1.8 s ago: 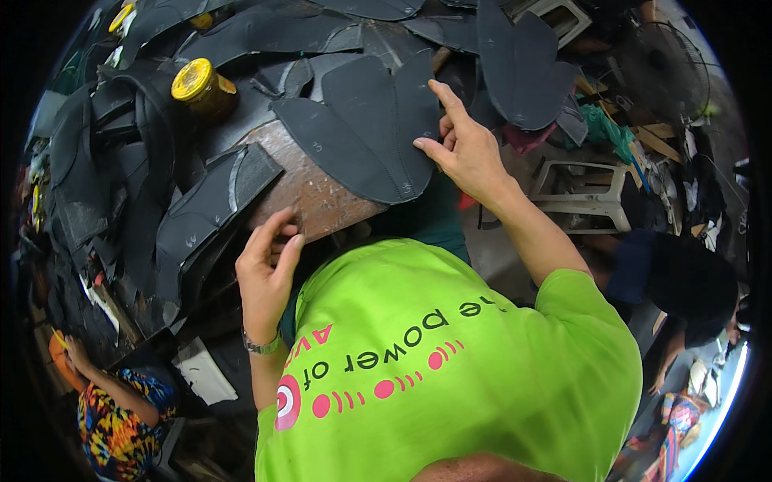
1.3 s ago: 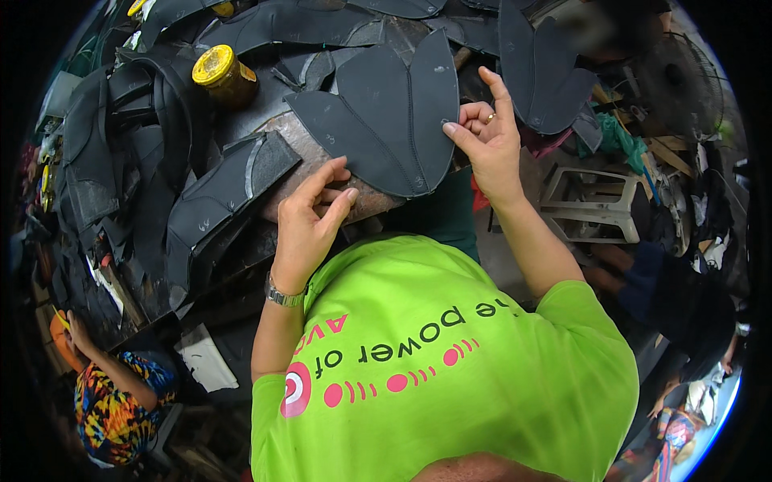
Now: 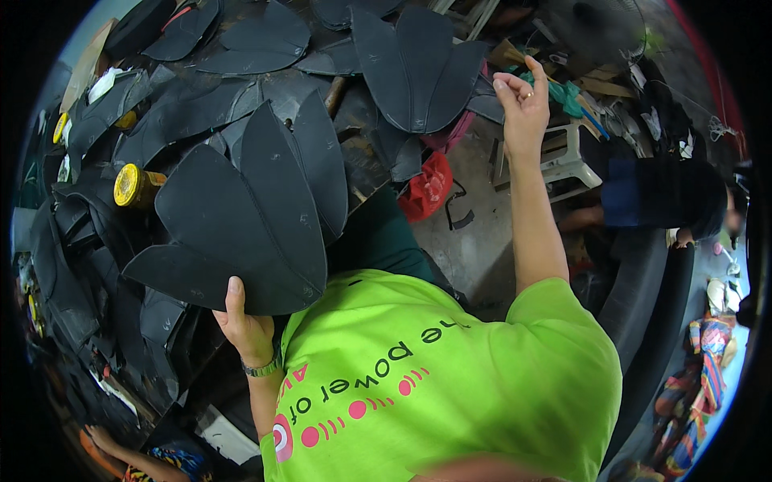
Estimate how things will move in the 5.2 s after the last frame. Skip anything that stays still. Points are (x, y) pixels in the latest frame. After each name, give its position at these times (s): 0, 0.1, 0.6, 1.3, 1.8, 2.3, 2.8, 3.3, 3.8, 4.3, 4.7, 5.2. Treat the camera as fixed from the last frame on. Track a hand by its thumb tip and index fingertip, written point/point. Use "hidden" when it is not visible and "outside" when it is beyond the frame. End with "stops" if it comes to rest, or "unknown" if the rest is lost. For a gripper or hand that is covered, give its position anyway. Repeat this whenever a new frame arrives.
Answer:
black three-lobed shoe vamp: (233, 225) (239, 223) (204, 257) hidden hidden hidden hidden hidden hidden hidden hidden hidden
black three-lobed shoe vamp: (417, 70) (417, 70) (417, 70) (224, 242) (184, 277) (184, 291) (198, 296) (220, 255) (298, 105) (309, 88) (312, 83) (317, 87)
black three-lobed shoe vamp: (316, 163) (316, 163) (316, 163) (316, 163) (316, 163) (288, 165) (273, 9) (240, 52) hidden hidden hidden hidden
left hand: (231, 283)/(219, 257) (231, 282)/(222, 257) (201, 319)/(191, 295) (217, 358)/(206, 308) (195, 348)/(180, 324) (194, 359)/(177, 333) (206, 355)/(187, 332) (216, 317)/(207, 293) (303, 276)/(293, 238) (209, 339)/(202, 317) (204, 338)/(200, 320) (196, 337)/(194, 326)
right hand: (492, 81)/(521, 57) (493, 73)/(520, 54) (481, 58)/(505, 33) (288, 142)/(293, 80) (346, 164)/(347, 111) (346, 144)/(358, 91) outside (273, 75)/(262, 65) (344, 92)/(344, 59) (349, 76)/(362, 35) (355, 69)/(368, 29) (362, 77)/(380, 31)

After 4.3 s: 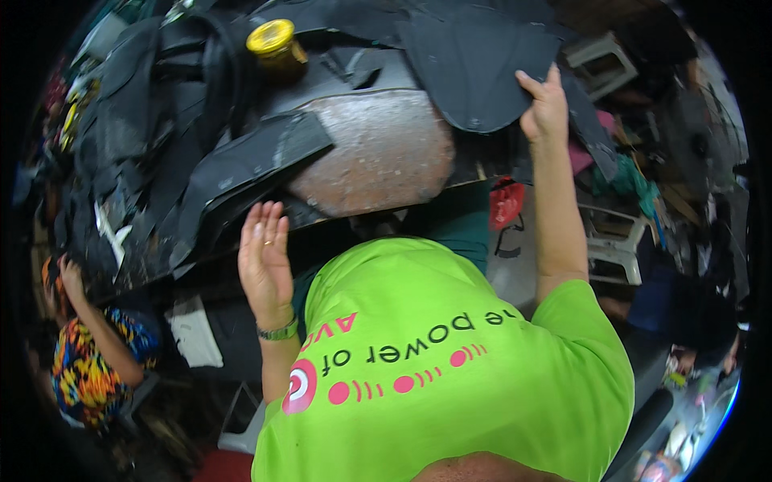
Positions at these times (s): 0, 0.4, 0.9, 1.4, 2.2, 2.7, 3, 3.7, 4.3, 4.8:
black three-lobed shoe vamp: (480, 63) (486, 60) (486, 67) (495, 65) (397, 152) (397, 136) stops
stack of long black shoe panels: (251, 171) (251, 171) (251, 171) (251, 171) (243, 173) (219, 191) (211, 161) (184, 119) (179, 116) (178, 121)
left hand: (257, 226)/(259, 203) (252, 223)/(254, 205) (242, 218)/(246, 207) (219, 223)/(227, 204) (224, 224)/(230, 209) (233, 226)/(242, 209) (236, 226)/(246, 211) (241, 231)/(248, 212) (230, 236)/(239, 218) (217, 248)/(227, 234)
right hand: (514, 74)/(535, 48) (523, 72)/(545, 48) (524, 81)/(553, 55) (546, 66)/(557, 46) (383, 92)/(318, 76) (263, 182)/(200, 149) (240, 169)/(207, 109) (247, 109)/(244, 43) (262, 82)/(260, 29) (255, 100)/(248, 42)

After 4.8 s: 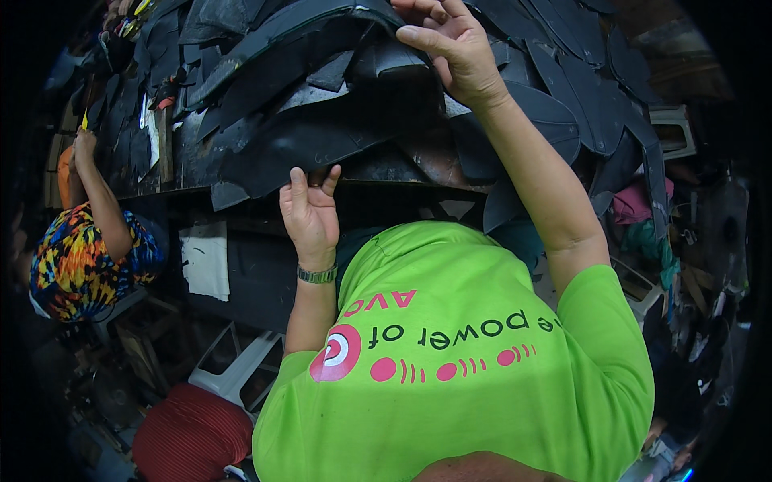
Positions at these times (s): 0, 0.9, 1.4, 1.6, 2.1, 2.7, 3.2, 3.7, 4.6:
black three-lobed shoe vamp: hidden hidden hidden hidden (557, 16) (557, 16) (557, 16) (562, 8) (612, 26)
stack of long black shoe panels: (296, 27) (310, 92) (312, 108) (315, 114) (369, 88) stops
long black shoe panel: (311, 139) (309, 171) (312, 201) (308, 192) (347, 163) (337, 168) (339, 162) (335, 166) (335, 172)
left hand: (288, 173)/(306, 162) (289, 192)/(304, 180) (261, 243)/(273, 212) (248, 231)/(262, 191) (280, 192)/(300, 162) (289, 180)/(298, 156) (288, 180)/(299, 156) (287, 183)/(300, 159) (294, 189)/(296, 163)
right hand: (405, 38)/outside (371, 109)/(334, 48) (378, 114)/(333, 65) (373, 124)/(331, 69) (545, 55)/(565, 24) (585, 48)/(608, 36) (574, 35)/(612, 35) (597, 21)/(601, 12) (638, 56)/(646, 48)

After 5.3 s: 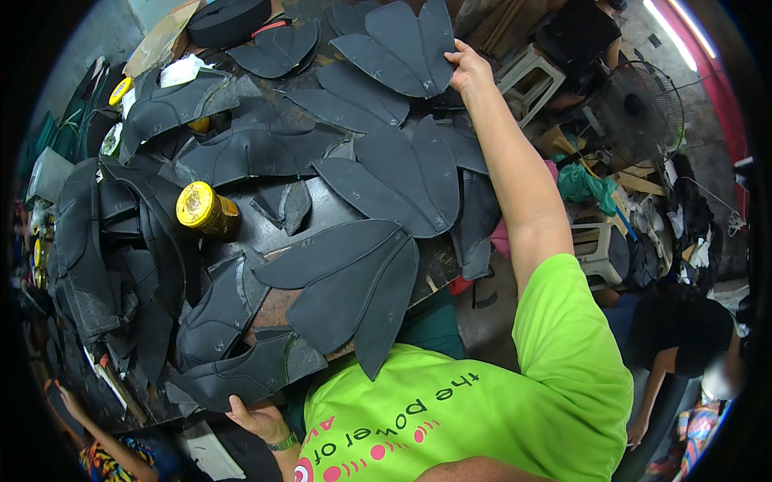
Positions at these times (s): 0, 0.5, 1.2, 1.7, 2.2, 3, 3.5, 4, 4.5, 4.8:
black three-lobed shoe vamp: (401, 51) (395, 51) (394, 53) (400, 43) (429, 31) (369, 79) (380, 71) (376, 77) (368, 84) (392, 77)
right hand: (445, 52)/(449, 37) (441, 54)/(442, 36) (439, 57)/(441, 40) (444, 49)/(450, 35) (461, 40)/(471, 28) (400, 68)/(404, 65) (411, 62)/(415, 55) (407, 55)/(402, 46) (400, 65)/(394, 53) (418, 43)/(413, 29)

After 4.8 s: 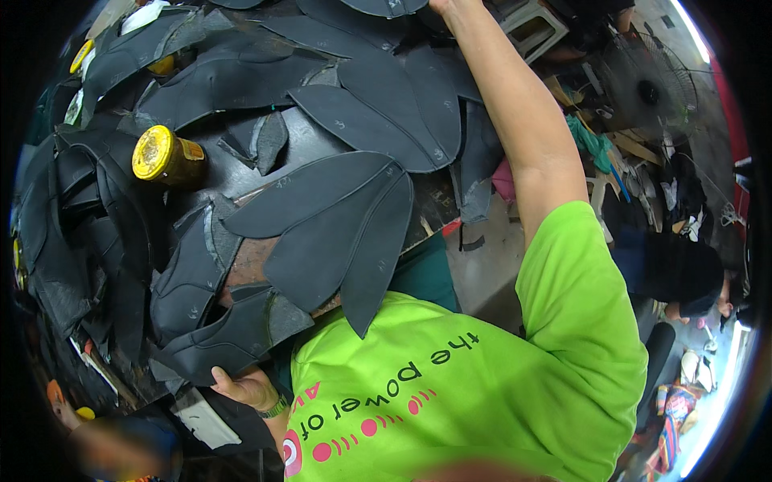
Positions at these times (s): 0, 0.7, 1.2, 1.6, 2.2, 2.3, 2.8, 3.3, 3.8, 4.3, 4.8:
black three-lobed shoe vamp: (388, 111) (388, 111) (388, 111) (388, 111) (388, 111) (388, 111) (395, 99) (421, 80) (439, 97) (431, 109) (428, 109)
black three-lobed shoe vamp: (384, 5) (415, 36) (407, 11) (334, 9) hidden hidden hidden hidden hidden (349, 44) (349, 44)
long black shoe panel: (229, 336) (228, 333) (228, 333) (229, 336) (221, 348) (220, 350) (228, 344) (230, 343) (214, 355) (196, 360) (165, 356)
left hand: (213, 372)/(197, 347) (213, 366)/(196, 347) (216, 362)/(199, 342) (218, 360)/(203, 343) (220, 360)/(198, 341) (218, 360)/(198, 341) (220, 354)/(203, 342) (223, 350)/(203, 342) (195, 385)/(177, 369) (182, 405)/(167, 377) (164, 398)/(154, 377)
right hand: outside (466, 25)/(459, 4) (454, 4)/outside outside (445, 109)/(456, 73) (442, 111)/(454, 70) (447, 108)/(461, 69) (477, 93)/(500, 60) (499, 125)/(528, 88) (488, 142)/(514, 103) (487, 144)/(513, 105)

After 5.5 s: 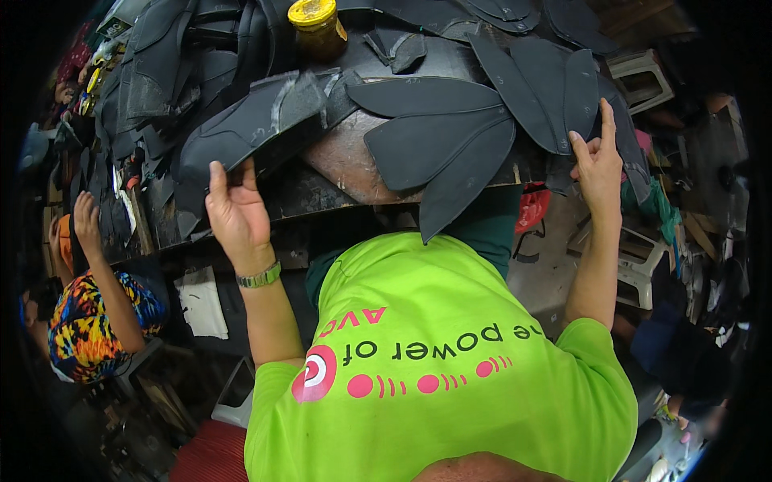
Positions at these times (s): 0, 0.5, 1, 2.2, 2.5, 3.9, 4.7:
black three-lobed shoe vamp: (543, 89) (529, 88) (530, 87) (519, 107) (435, 83) (521, 74) (525, 84)
black three-lobed shoe vamp: (437, 140) (437, 140) (437, 140) (435, 155) (408, 186) hidden hidden
long black shoe panel: (247, 127) (263, 145) stops
left hand: (204, 172)/(209, 152) (274, 188)/(292, 188) (370, 174)/(358, 155) (371, 148)/(366, 129) (334, 133)/(354, 138) (290, 206)/(284, 182) (265, 202)/(272, 179)
right hand: (575, 135)/(601, 103) (520, 70)/(520, 27) (503, 71)/(490, 20) (515, 39)/outside (364, 134)/(312, 114) (552, 100)/(575, 81) (546, 118)/(579, 99)

